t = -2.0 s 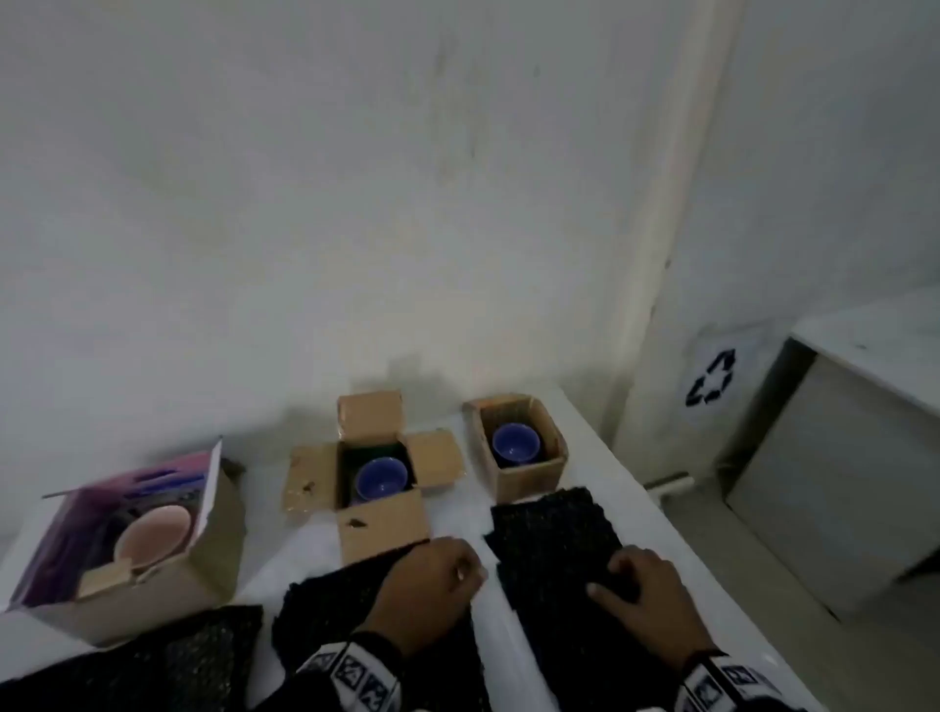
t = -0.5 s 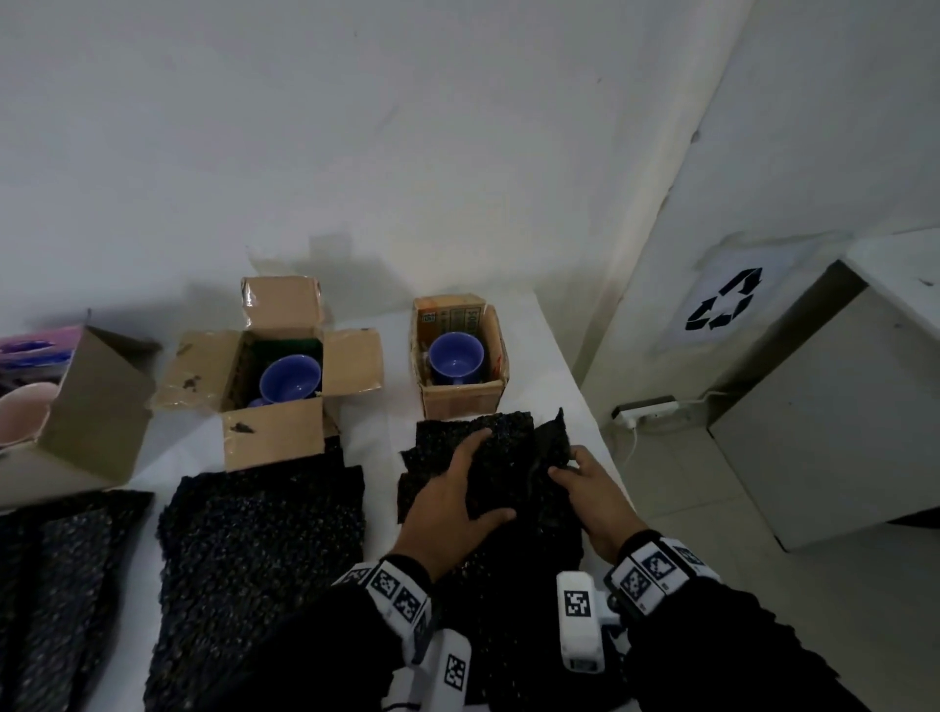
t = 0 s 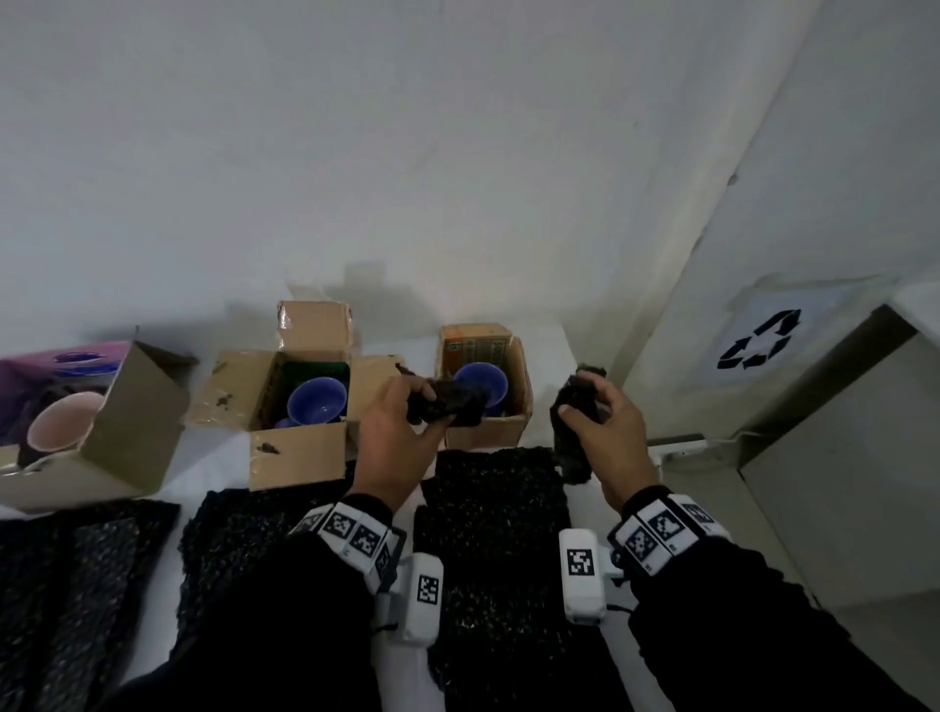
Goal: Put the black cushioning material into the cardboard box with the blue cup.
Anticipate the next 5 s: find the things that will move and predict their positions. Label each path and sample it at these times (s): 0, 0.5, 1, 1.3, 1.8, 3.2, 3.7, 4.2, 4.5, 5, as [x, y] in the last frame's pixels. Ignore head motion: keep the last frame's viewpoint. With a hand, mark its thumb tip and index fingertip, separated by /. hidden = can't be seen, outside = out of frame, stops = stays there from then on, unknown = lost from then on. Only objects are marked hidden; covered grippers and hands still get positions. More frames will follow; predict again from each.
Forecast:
black bubble wrap sheet: [458, 401] [467, 325] [478, 357] [479, 356] [481, 354] [474, 358] stops
black bubble wrap sheet: [499, 543] [499, 543] [499, 543] [499, 543] [499, 543] [499, 543] [507, 523] [500, 475] [462, 411] [481, 425]
left hand: [443, 421]/[433, 396] [445, 343]/[441, 331] [457, 369]/[444, 374] [464, 368]/[469, 363] [469, 369]/[454, 377] [466, 508]/[465, 479] [457, 479]/[457, 484] [456, 464]/[428, 438] [431, 404]/[441, 377] [467, 424]/[451, 411]
right hand: [565, 410]/[572, 378] [520, 352]/[514, 333] [500, 369]/[510, 372] [509, 370]/[496, 356] [508, 377]/[510, 360] [499, 592]/[506, 562] [547, 467]/[539, 487] [552, 444]/[581, 438] [545, 395]/[551, 376] [492, 420]/[503, 414]

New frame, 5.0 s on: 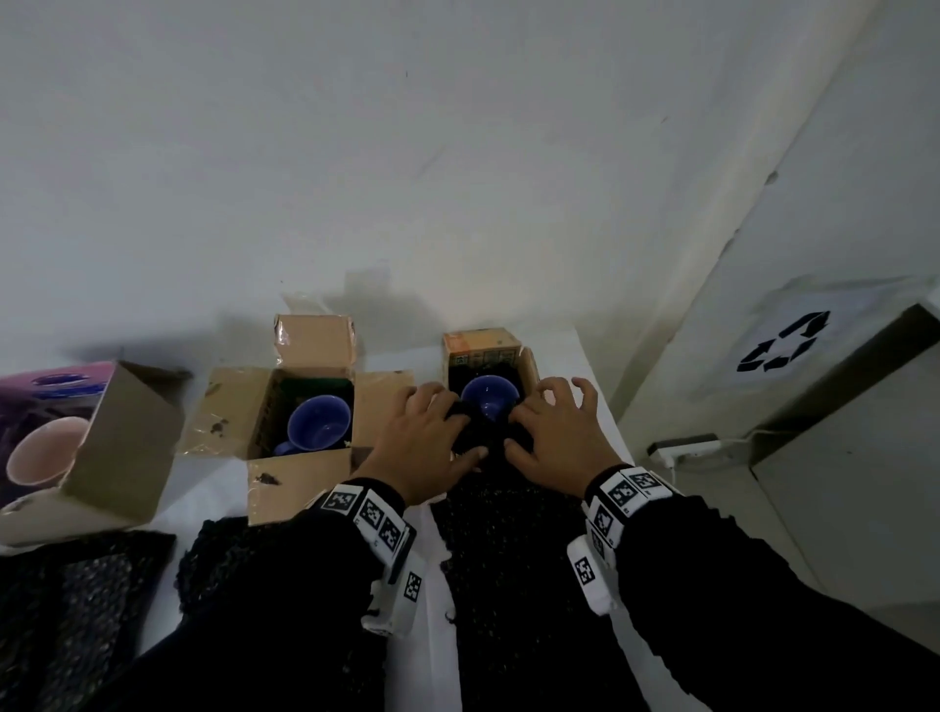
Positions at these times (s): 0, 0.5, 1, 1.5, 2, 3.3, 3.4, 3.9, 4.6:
black bubble wrap sheet: [521, 595] [521, 595] [521, 595] [521, 595] [521, 595] [521, 595] [521, 595] [521, 595] [542, 480]
left hand: [482, 449]/[463, 431] [482, 429]/[460, 443] [461, 431]/[470, 410] [475, 454]/[454, 455] [474, 458]/[464, 459] [478, 403]/[472, 377] [476, 399]/[468, 380] [490, 484]/[481, 447] [501, 566]/[516, 555]
right hand: [509, 444]/[520, 434] [519, 455]/[523, 442] [526, 421]/[517, 409] [508, 450]/[521, 453] [540, 462]/[526, 447] [511, 397]/[505, 380] [512, 400]/[503, 382] [540, 525]/[555, 513] [562, 505]/[586, 507]

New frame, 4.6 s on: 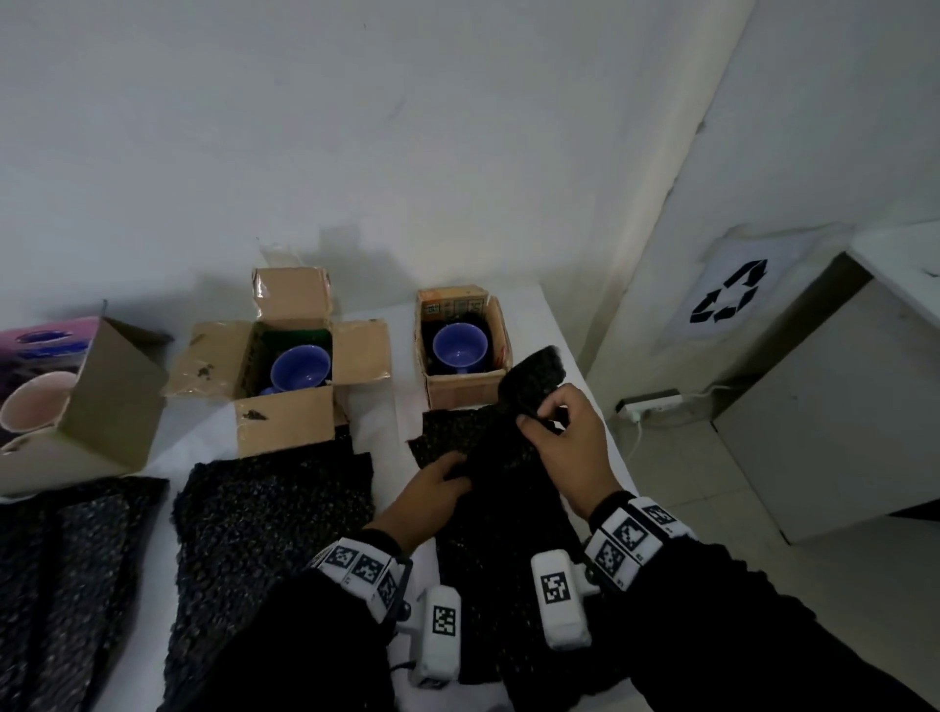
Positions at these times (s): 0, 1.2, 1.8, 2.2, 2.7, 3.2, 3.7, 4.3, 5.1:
black bubble wrap sheet: [511, 418] [478, 333] [484, 324] [490, 366] [490, 373] [493, 343] [492, 329] [492, 352] [494, 358]
left hand: [472, 479]/[485, 468] [450, 343]/[453, 323] [492, 368]/[483, 368] [478, 378]/[477, 379] [493, 379]/[475, 395] [475, 393]/[465, 369] [465, 389]/[456, 365] [470, 390]/[469, 363] [467, 341]/[473, 329]
right hand: [523, 418]/[542, 416] [510, 297]/[507, 298] [475, 333]/[485, 320] [485, 328]/[490, 332] [489, 344]/[483, 330] [497, 346]/[505, 349] [496, 363]/[511, 370] [495, 329]/[492, 328] [501, 347]/[508, 344]

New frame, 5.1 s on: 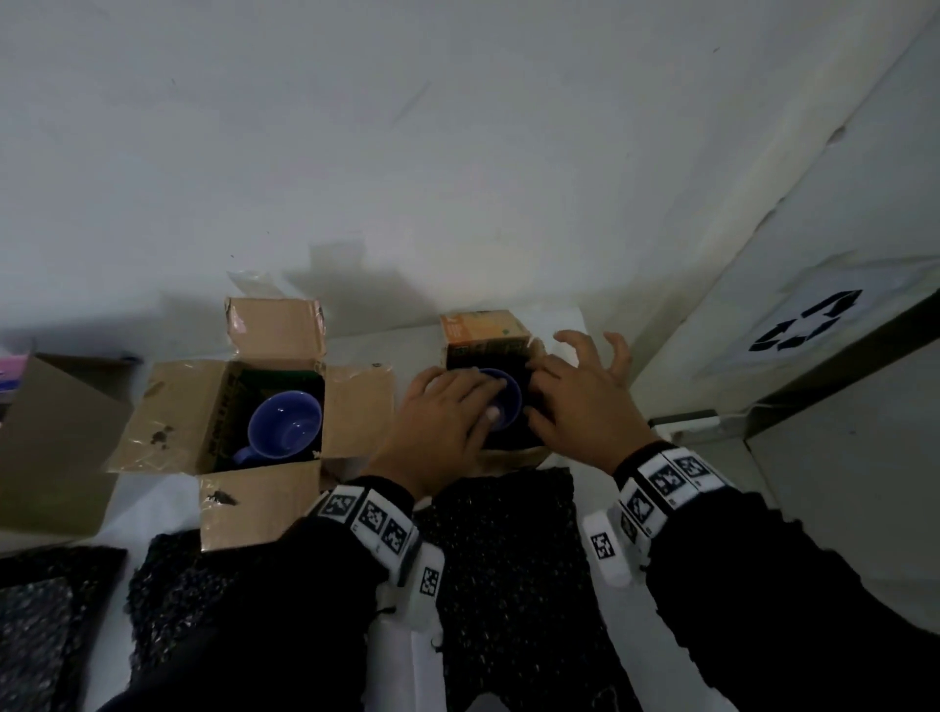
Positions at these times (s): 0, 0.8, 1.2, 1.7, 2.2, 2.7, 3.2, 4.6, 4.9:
black bubble wrap sheet: [517, 573] [517, 573] [517, 573] [517, 573] [513, 507] [516, 534] [501, 484] [462, 408] [464, 411]
small cardboard box with blue cup: [495, 396] [500, 403] [495, 414] [500, 428] [500, 428] [500, 428] [500, 428] [497, 395] [496, 399]
left hand: [494, 410]/[500, 384] [487, 381]/[482, 382] [488, 478]/[479, 441] [506, 638]/[482, 528] [468, 541]/[479, 532] [514, 655]/[535, 522] [473, 535]/[484, 506] [438, 378]/[443, 357] [435, 381]/[440, 355]
right hand: [536, 410]/[543, 404] [552, 421]/[537, 413] [553, 434]/[550, 429] [533, 609]/[533, 588] [555, 595]/[566, 505] [570, 554]/[543, 524] [578, 523]/[533, 483] [456, 378]/[454, 377] [450, 374]/[449, 368]

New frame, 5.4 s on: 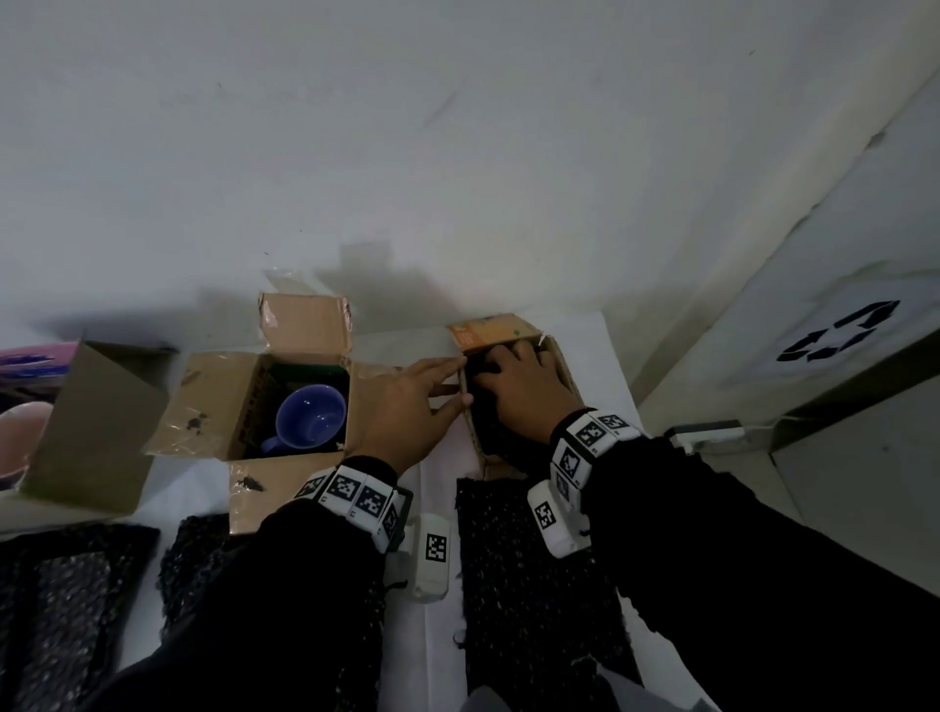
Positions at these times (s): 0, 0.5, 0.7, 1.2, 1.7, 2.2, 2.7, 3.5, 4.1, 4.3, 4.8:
black bubble wrap sheet: [486, 408] [491, 387] [486, 387] [490, 387] [496, 385] [498, 378] [496, 380] [496, 402] stops
left hand: [466, 398]/[463, 362] [470, 398]/[460, 359] [469, 402]/[460, 361] [510, 466]/[510, 444] [504, 456]/[474, 468] [510, 469]/[496, 463] [519, 473]/[500, 466] [489, 432]/[472, 395] [482, 419]/[473, 388] [481, 425]/[473, 393] [485, 422]/[464, 419]
right hand: [490, 394]/[474, 380] [487, 429]/[484, 422] [488, 419]/[499, 407] [519, 497]/[547, 453] [539, 434]/[535, 433] [534, 449]/[535, 448] [533, 460]/[546, 461] [497, 390]/[486, 377] [506, 371]/[504, 364] [500, 366]/[489, 362] [506, 366]/[504, 356]

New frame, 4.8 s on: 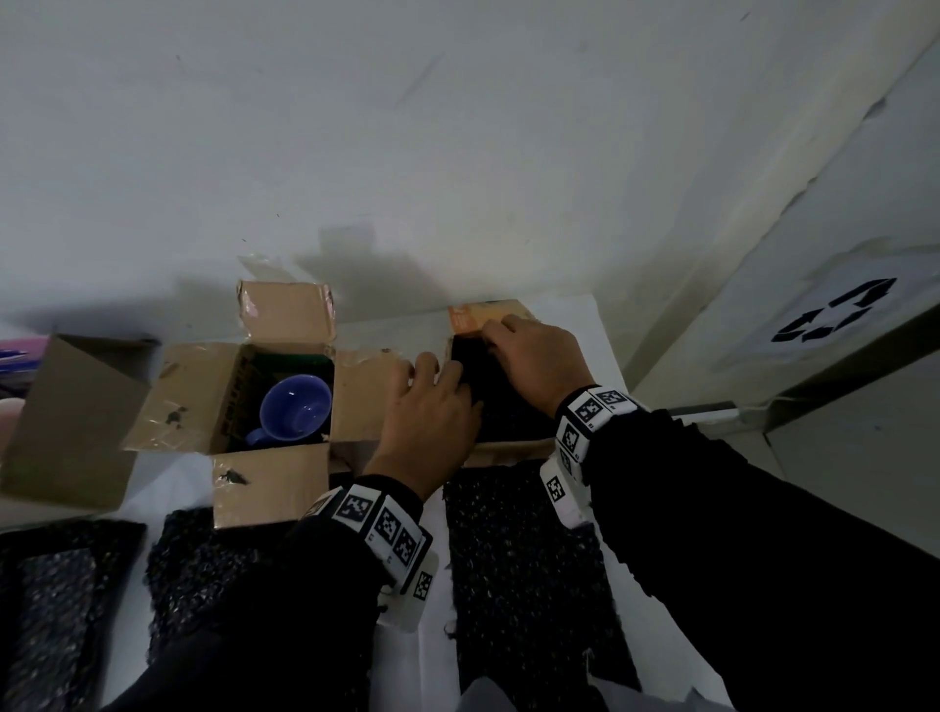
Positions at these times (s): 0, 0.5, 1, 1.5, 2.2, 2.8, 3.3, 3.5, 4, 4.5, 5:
black bubble wrap sheet: [489, 389] [491, 388] [490, 390] [481, 389] [481, 364] stops
left hand: [474, 409]/[452, 407] [451, 391]/[446, 393] [463, 391]/[455, 377] [457, 401]/[445, 401] [491, 420]/[481, 410] [492, 452]/[475, 455] [488, 456]/[482, 448] [477, 469]/[473, 419] [465, 454]/[455, 429] [461, 481]/[461, 437] [506, 585]/[496, 485]
right hand: [495, 352]/[492, 342] [498, 365]/[486, 355] [496, 369]/[478, 356] [484, 371]/[468, 360] [514, 367]/[501, 357] [532, 446]/[523, 441] [502, 476]/[522, 441] [502, 453]/[509, 422] [537, 453]/[520, 432] [555, 520]/[567, 497] [563, 584]/[528, 561]

